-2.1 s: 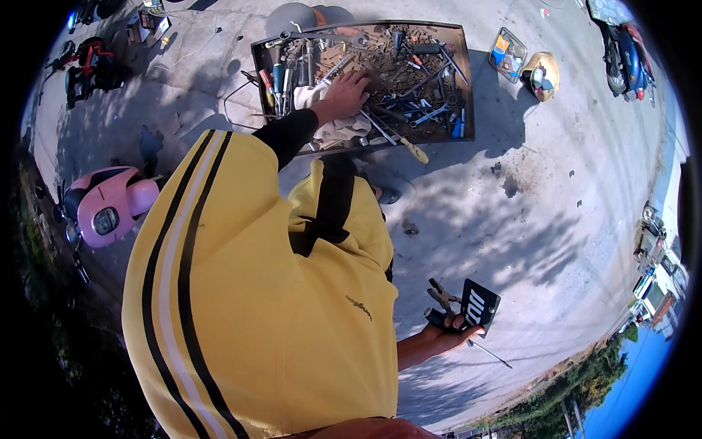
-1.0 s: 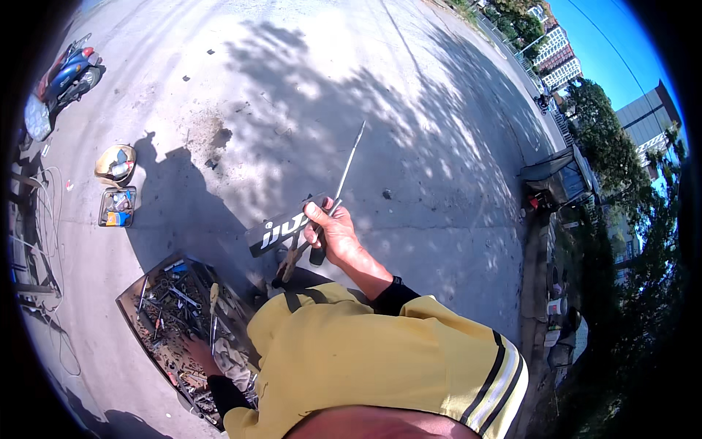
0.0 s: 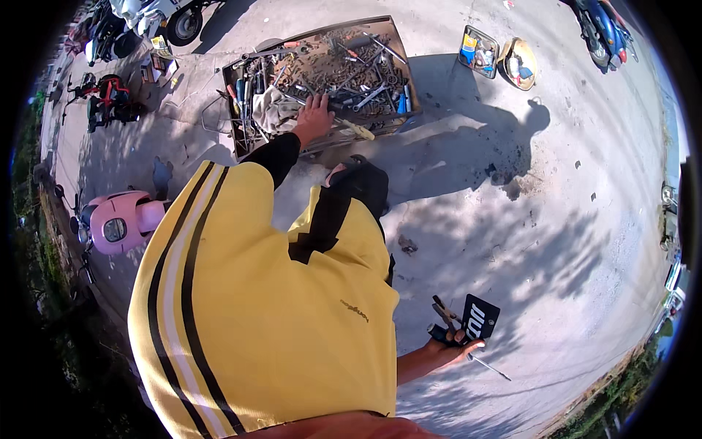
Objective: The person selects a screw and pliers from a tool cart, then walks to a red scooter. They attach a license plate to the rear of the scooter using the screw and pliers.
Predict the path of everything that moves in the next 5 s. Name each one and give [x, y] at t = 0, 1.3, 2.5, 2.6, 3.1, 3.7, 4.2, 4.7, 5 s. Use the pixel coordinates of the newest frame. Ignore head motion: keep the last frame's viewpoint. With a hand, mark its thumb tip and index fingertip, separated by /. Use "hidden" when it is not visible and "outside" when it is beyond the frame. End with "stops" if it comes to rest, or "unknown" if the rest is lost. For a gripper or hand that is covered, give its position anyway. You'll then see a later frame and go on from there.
black license plate with white logo: [479, 317] [539, 181] [550, 201] [549, 202] [548, 192] [542, 184] [537, 196] [540, 166] [542, 157]
metal pliers: [445, 314] [499, 195] [511, 212] [510, 214] [509, 206] [504, 200] [499, 207] [503, 181] [504, 176]
long screwdriver with green handle: [469, 354] [557, 214] [565, 234] [565, 236] [565, 224] [565, 215] [556, 228] [563, 196] [565, 189]
left hand: [332, 114]/[324, 94] [348, 84]/[343, 72] [360, 52]/[353, 39] [360, 57]/[355, 44] [355, 51]/[351, 42] [348, 44]/[351, 36] [349, 52]/[351, 52] [334, 41]/[332, 39] [337, 40]/[335, 41]
right hand: [487, 344]/[474, 332] [564, 197]/[543, 193] [572, 218]/[552, 211] [571, 220]/[552, 214] [571, 208]/[551, 203] [569, 198]/[548, 199] [562, 213]/[541, 210] [566, 178]/[545, 178] [570, 170]/[547, 171]

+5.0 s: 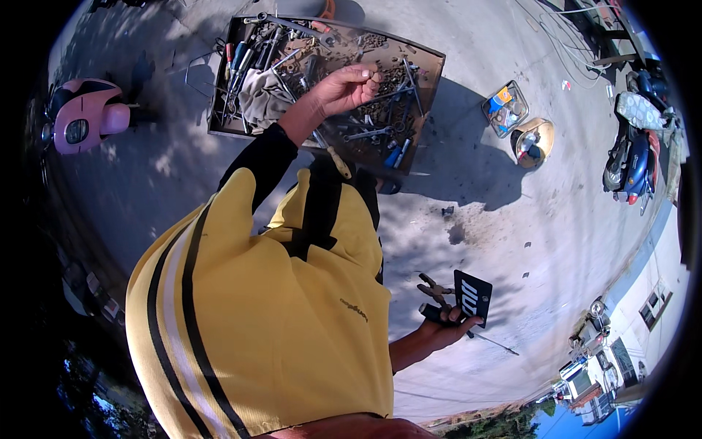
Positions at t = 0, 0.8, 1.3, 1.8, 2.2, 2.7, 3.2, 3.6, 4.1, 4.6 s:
black license plate with white logo: [473, 296] [469, 297] [467, 298] [459, 305] [457, 307] [461, 298] [460, 303] [464, 300] [462, 298] [458, 304]
metal pliers: [434, 290] [432, 290] [429, 291] [423, 296] [421, 300] [424, 291] [423, 295] [426, 292] [423, 290] [421, 296]
long screwdriver with green handle: [469, 331] [467, 332] [465, 334] [454, 339] [454, 341] [461, 333] [456, 338] [462, 335] [460, 333] [455, 337]
left hand: [368, 73]/[365, 73] [375, 75]/[384, 76] [379, 107]/[380, 111] [359, 77]/[363, 78] [364, 55]/[373, 37] [351, 66]/[364, 48] [339, 75]/[350, 62] [361, 73]/[370, 51] [362, 103]/[373, 94] [363, 66]/[368, 55]
right hand: [484, 321]/[468, 310] [482, 323]/[466, 310] [478, 324]/[463, 311] [470, 328]/[454, 318] [469, 331]/[452, 321] [475, 322]/[458, 312] [471, 326]/[456, 315] [476, 323]/[459, 313] [475, 322]/[459, 311] [469, 327]/[454, 316]

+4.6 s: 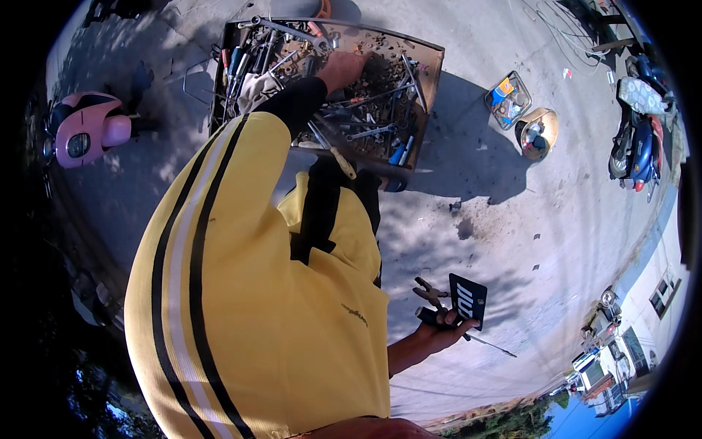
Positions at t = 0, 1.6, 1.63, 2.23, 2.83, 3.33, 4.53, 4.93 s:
black license plate with white logo: [467, 301] [367, 234] [357, 232] [177, 184] [117, 122] [94, 82] hidden hidden
metal pliers: [430, 294] hidden hidden [148, 224] [94, 150] [77, 100] hidden hidden
long screwdriver with green handle: [465, 335] [375, 284] [364, 284] [113, 204] [67, 126] [58, 80] hidden hidden
left hand: [361, 65]/[365, 53] [225, 187]/[232, 186] [223, 188]/[230, 186] [128, 218]/[128, 216] [83, 153]/[89, 148] [63, 111]/[66, 106] unknown
right hand: [479, 324]/[464, 313] [371, 262]/[371, 257] [357, 262]/[362, 254] [133, 198]/[140, 189] [83, 129]/[89, 121] [72, 83]/[76, 78] unknown

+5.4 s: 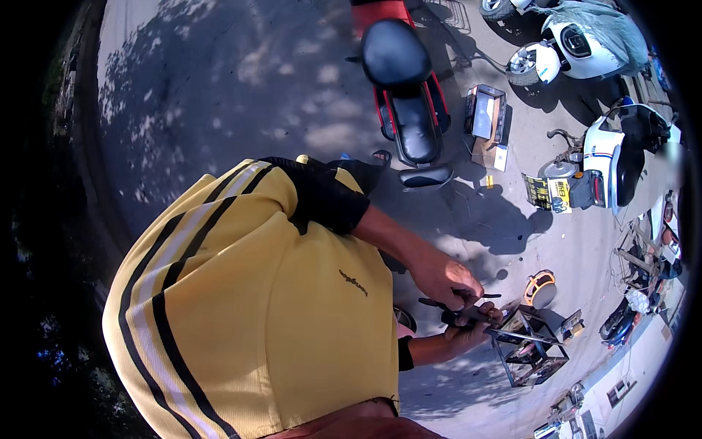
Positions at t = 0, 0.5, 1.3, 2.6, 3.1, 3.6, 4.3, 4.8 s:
black license plate with white logo: [466, 296] [345, 262] [381, 163] stops
metal pliers: [448, 312] [352, 262] [345, 182] [370, 189] stops
long screwdriver with green handle: [488, 323] [387, 288] [360, 198] [387, 206] stops
small metal screw: hidden hidden hidden hidden hidden hidden [374, 144] [380, 160]
left hand: [460, 309]/[461, 307] [343, 251]/[341, 252] [371, 162]/[374, 160] [332, 96]/[342, 91] [337, 92]/[344, 87] [327, 86]/[331, 79] [375, 143]/[376, 145] [382, 158]/[380, 163]
right hand: [487, 314]/[490, 315] [366, 269]/[373, 264] [360, 186]/[352, 186] unknown

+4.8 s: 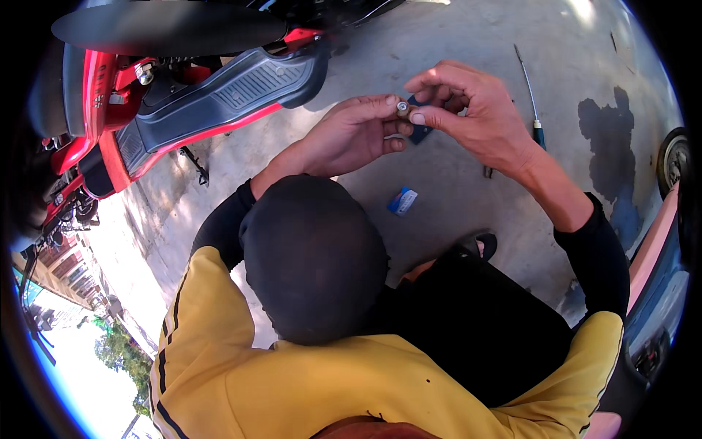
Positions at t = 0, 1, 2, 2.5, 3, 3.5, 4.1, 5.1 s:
black license plate with white logo: [420, 123] [420, 123] [420, 123] [420, 123] [429, 102] [441, 94] [448, 100] [452, 109]
small metal screw: [403, 108] hidden hidden [428, 130] hidden hidden [454, 103] [455, 115]
small metal screw: hidden hidden hidden [452, 106] [451, 89] [448, 73] [461, 76] [454, 81]
left hand: [393, 98]/[413, 109] [436, 125]/[424, 136] [424, 124]/[424, 125] [382, 124]/[381, 122] [419, 133]/[423, 123] [440, 109]/[441, 107] [449, 92]/[442, 102] [441, 101]/[433, 118]

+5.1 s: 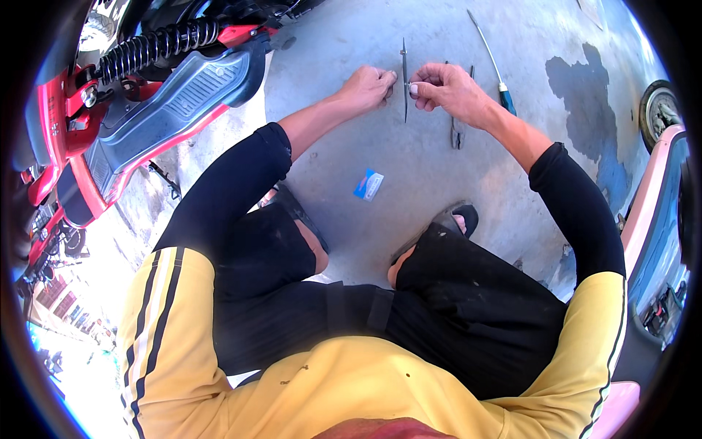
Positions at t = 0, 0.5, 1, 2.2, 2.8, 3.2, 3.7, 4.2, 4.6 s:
black license plate with white logo: [405, 81] [400, 86] [409, 90] [406, 92] [409, 111] [408, 113] [412, 101] [407, 95] [410, 91]
small metal screw: [409, 87] [403, 102] [427, 100] [426, 128] stops
small metal screw: [403, 52] [410, 66] hidden [417, 72] [422, 88] [418, 87] [423, 79] [416, 77] [416, 74]
left hand: [395, 76]/[389, 95] [407, 63]/[407, 67] [398, 113]/[399, 79] [413, 77]/[414, 66] [420, 86]/[411, 89] [417, 82]/[409, 92] [416, 74]/[411, 76] [418, 66]/[406, 81] [411, 69]/[408, 69]
right hand: [414, 85]/[415, 90] [409, 103]/[413, 103] [438, 122]/[440, 118] [422, 67]/[421, 71] [426, 86]/[423, 93] [421, 86]/[418, 94] [424, 78]/[423, 84] [421, 77]/[418, 82] [421, 72]/[420, 78]

